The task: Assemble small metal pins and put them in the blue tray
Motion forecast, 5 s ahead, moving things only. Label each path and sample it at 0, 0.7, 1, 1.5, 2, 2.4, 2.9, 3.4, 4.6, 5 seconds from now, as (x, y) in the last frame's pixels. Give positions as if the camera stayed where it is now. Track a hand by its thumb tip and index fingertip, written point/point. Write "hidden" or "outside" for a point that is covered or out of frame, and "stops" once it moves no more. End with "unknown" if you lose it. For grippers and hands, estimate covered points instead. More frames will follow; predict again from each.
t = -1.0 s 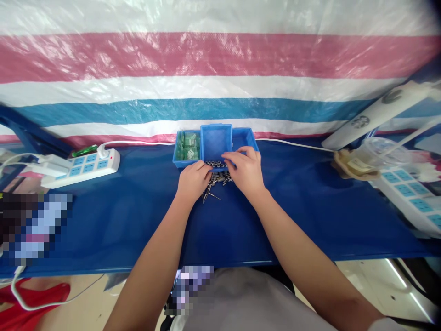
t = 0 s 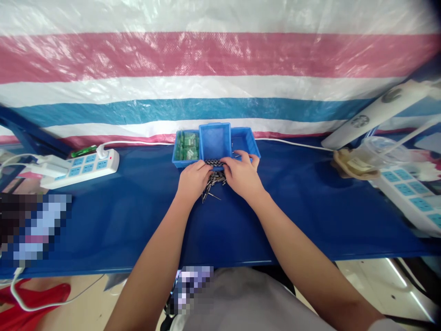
left hand: (212, 170)/(212, 170) (210, 170)/(211, 170) (209, 172)/(211, 172) (204, 167)/(207, 165) (206, 169)/(208, 167) (206, 171)/(208, 171) (205, 172)/(208, 170) (206, 171)/(208, 169) (205, 169)/(207, 159) (206, 168)/(208, 159)
right hand: (227, 165)/(221, 163) (229, 168)/(220, 161) (225, 170)/(221, 171) (226, 167)/(220, 167) (224, 168)/(220, 168) (214, 172)/(208, 166) (215, 172)/(209, 166) (226, 166)/(220, 164) (228, 162)/(220, 159) (230, 162)/(220, 158)

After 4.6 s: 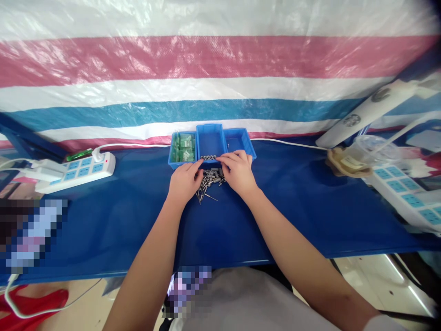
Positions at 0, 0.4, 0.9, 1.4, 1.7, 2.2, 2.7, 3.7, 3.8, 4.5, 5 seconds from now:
left hand: (201, 170)/(203, 160) (201, 169)/(203, 160) (195, 164)/(194, 159) (196, 165)/(195, 160) (196, 166)/(196, 159) (195, 166)/(196, 160) (196, 167)/(197, 160) (194, 167)/(198, 161) (197, 168)/(201, 162) stops
right hand: (224, 162)/(216, 160) (226, 163)/(216, 159) (226, 163)/(217, 159) (224, 162)/(217, 159) (226, 161)/(217, 158) (230, 162)/(226, 153) (231, 162)/(226, 154) (213, 178)/(203, 178) (213, 176)/(203, 174) (209, 169)/(210, 165) (211, 167)/(211, 164)

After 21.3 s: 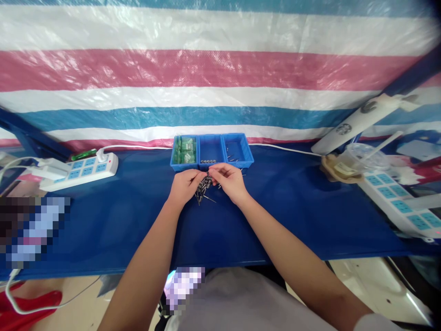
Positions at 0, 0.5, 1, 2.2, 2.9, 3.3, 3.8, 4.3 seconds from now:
small metal pin: (208, 171) (209, 170) (218, 164) hidden hidden hidden hidden hidden
left hand: (204, 173)/(205, 178) (205, 174)/(206, 171) (200, 171)/(204, 171) (196, 169)/(202, 170) (189, 168)/(195, 172) stops
right hand: (209, 170)/(210, 169) (211, 169)/(210, 169) (220, 162)/(220, 162) unknown

